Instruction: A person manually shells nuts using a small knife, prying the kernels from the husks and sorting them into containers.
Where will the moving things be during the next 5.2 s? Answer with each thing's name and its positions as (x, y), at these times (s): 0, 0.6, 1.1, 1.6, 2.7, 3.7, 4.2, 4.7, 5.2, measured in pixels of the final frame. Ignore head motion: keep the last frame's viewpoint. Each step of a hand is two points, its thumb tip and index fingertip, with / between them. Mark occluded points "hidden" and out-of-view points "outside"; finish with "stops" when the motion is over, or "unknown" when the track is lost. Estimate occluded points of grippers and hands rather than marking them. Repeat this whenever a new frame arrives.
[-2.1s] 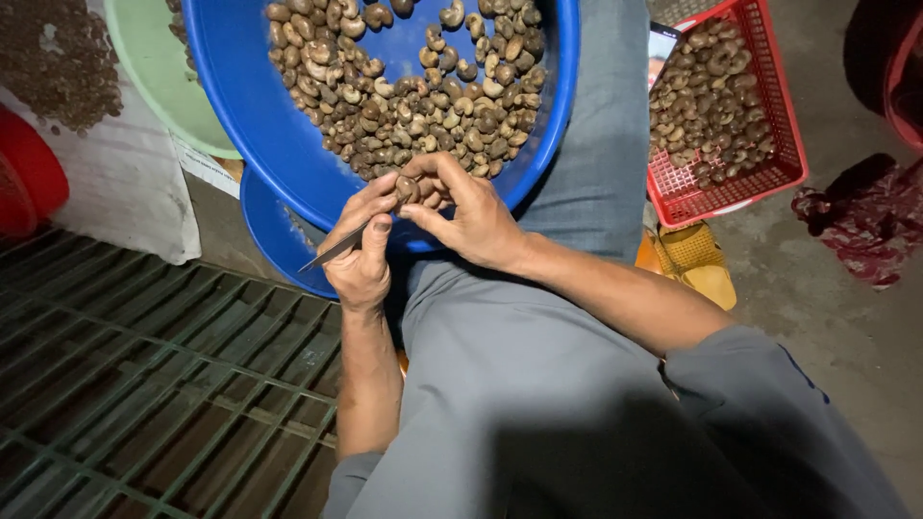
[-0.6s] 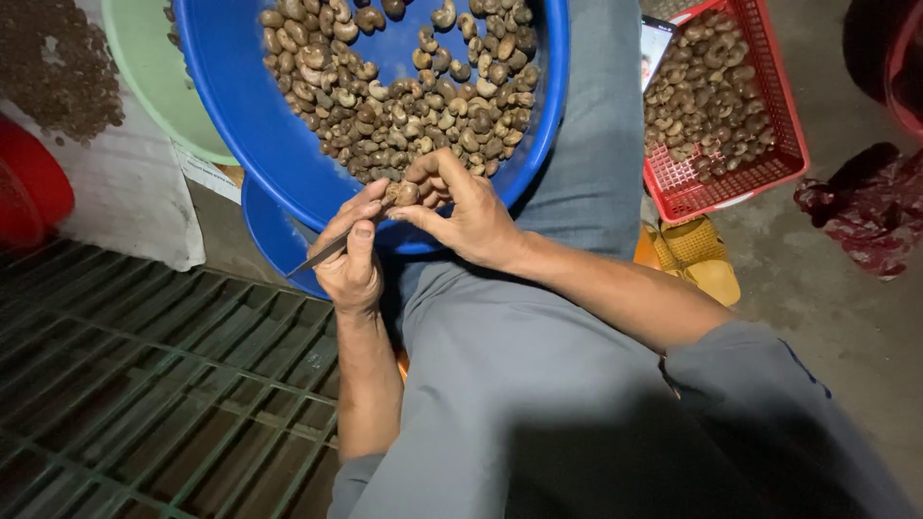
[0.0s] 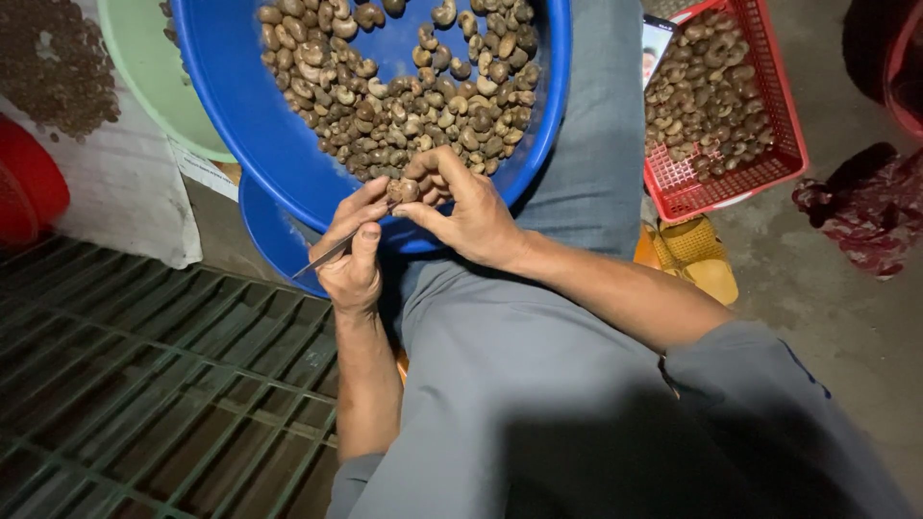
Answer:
right hand: (401, 206)/(411, 177) (404, 200)/(405, 171) (408, 202)/(405, 171) (404, 203)/(400, 171) (407, 199)/(400, 173) (406, 196)/(401, 172) (412, 199)/(403, 166) (411, 196)/(399, 161) (402, 203)/(399, 171)

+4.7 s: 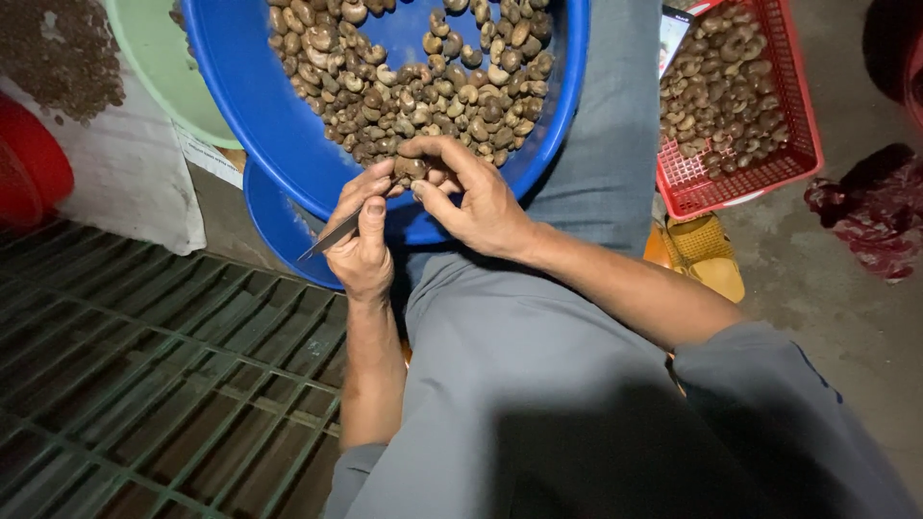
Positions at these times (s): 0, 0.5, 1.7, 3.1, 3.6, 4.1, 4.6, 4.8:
left hand: (378, 199)/(387, 183) (370, 199)/(381, 182) (370, 199)/(379, 182) (365, 205)/(367, 188) (356, 206)/(359, 188) (357, 204)/(361, 187) (366, 209)/(373, 190) (381, 205)/(384, 187)
right hand: (418, 184)/(406, 148) (409, 191)/(405, 158) (414, 190)/(415, 161) (475, 99)/(454, 80) (475, 88)/(468, 63) (421, 126)/(412, 97) (418, 192)/(426, 164) (423, 194)/(431, 165)

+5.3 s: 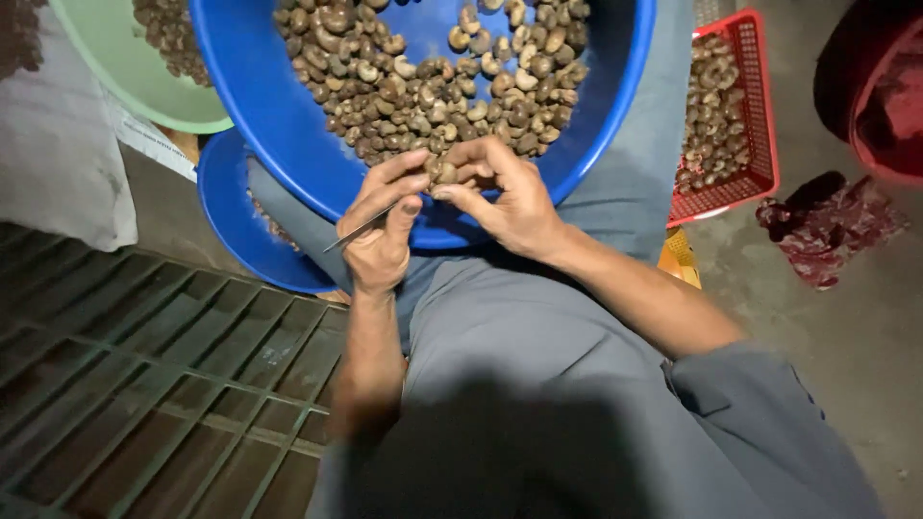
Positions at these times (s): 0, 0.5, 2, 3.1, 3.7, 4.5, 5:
right hand: (441, 189)/(448, 159) (446, 184)/(447, 153) (457, 171)/(442, 138) (454, 170)/(443, 146) (451, 179)/(442, 141) (447, 189)/(439, 148) (446, 186)/(440, 150)

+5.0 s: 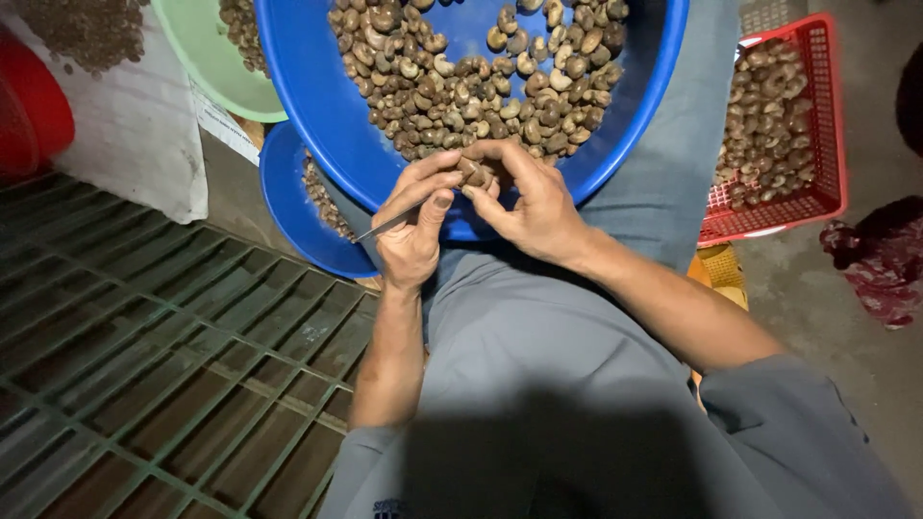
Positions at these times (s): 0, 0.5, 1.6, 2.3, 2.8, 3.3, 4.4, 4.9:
small dark metal knife: (399, 219) (397, 212) hidden hidden hidden hidden (369, 230) (385, 230)
left hand: (448, 190)/(456, 176) (438, 187)/(451, 175) (493, 424)/(485, 441) unknown
right hand: (471, 184)/(466, 148) (468, 182)/(470, 159) (851, 6)/outside (815, 91)/(838, 89) (535, 87)/(524, 57) (531, 96)/(522, 70) (466, 183)/(457, 157) (469, 196)/(465, 162)

